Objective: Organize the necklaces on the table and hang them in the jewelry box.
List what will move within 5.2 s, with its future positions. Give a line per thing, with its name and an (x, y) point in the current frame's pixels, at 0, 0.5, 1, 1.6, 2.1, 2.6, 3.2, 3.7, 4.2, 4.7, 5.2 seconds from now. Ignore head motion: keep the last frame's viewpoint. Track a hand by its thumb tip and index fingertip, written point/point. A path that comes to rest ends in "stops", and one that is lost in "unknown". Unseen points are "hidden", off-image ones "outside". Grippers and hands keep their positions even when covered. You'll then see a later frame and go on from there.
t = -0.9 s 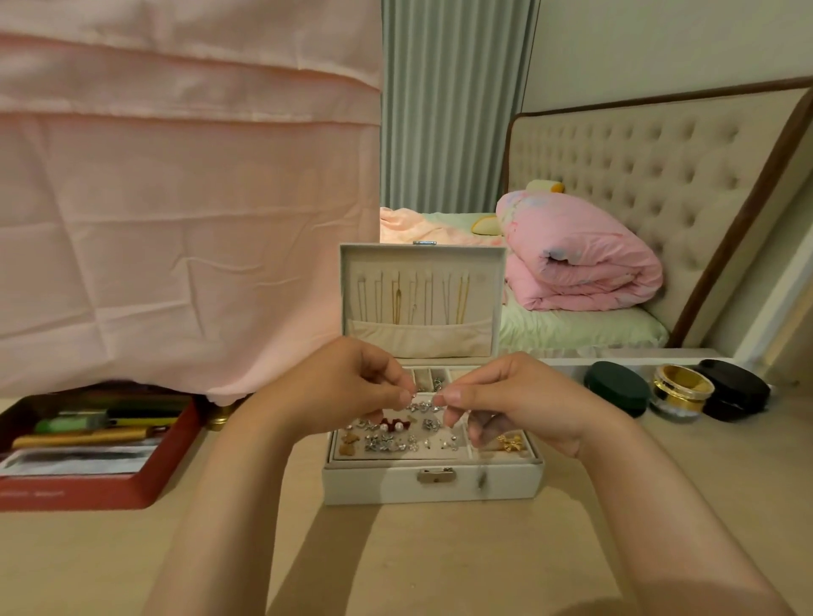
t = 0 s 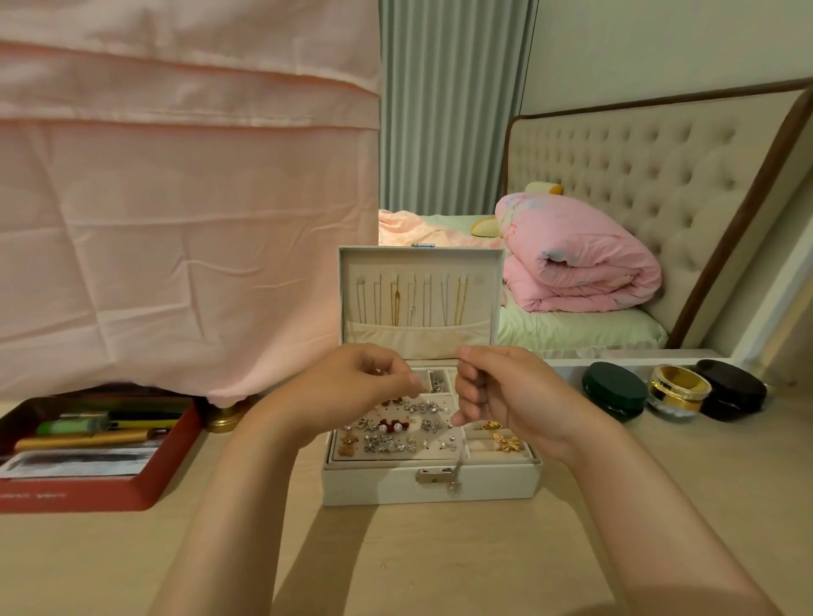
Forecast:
thin silver pendant necklace: (455, 434) (436, 444) (474, 425) (497, 332) (479, 318) (474, 326) (479, 335) (483, 331) (488, 306) (479, 305) (477, 296)
left hand: (423, 376)/(418, 392) (444, 333)/(446, 359) (487, 313)/(477, 333) (489, 250)/(478, 262) (464, 265)/(451, 285) (459, 292)/(450, 306) (461, 307)/(467, 305) (488, 305)/(487, 311) (459, 311)/(465, 310) (456, 330)/(452, 322) (460, 337)/(457, 321)
right hand: (455, 353)/(471, 382) (454, 364)/(425, 357) (478, 323)/(478, 346) (512, 257)/(506, 272) (492, 264)/(497, 272) (491, 295)/(488, 304) (473, 324)/(472, 338) (496, 310)/(491, 324) (485, 292)/(485, 302) (486, 285)/(479, 291) (477, 325)/(463, 323)

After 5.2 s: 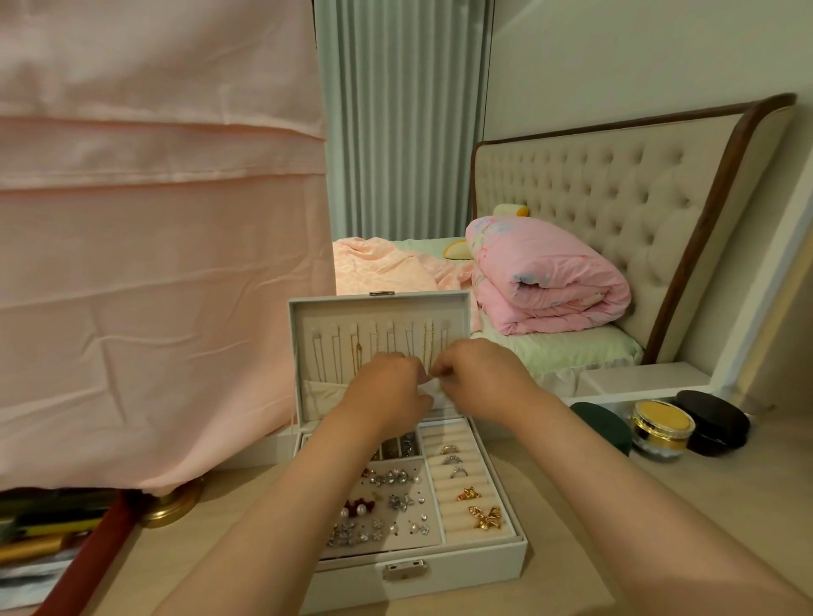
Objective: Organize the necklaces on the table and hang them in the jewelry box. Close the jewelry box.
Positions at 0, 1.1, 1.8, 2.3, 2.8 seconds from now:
white jewelry box with hinged lid: (401, 455) (397, 464) (396, 526) (398, 518) (395, 518)
left hand: (429, 391)/(426, 370) (343, 334)/(329, 277) (328, 539)/(343, 480) (327, 563)/(328, 498) (336, 551)/(290, 486)
right hand: (446, 375)/(431, 372) (450, 334)/(425, 282) (468, 521)/(456, 444) (474, 545)/(473, 474) (457, 536)/(475, 460)

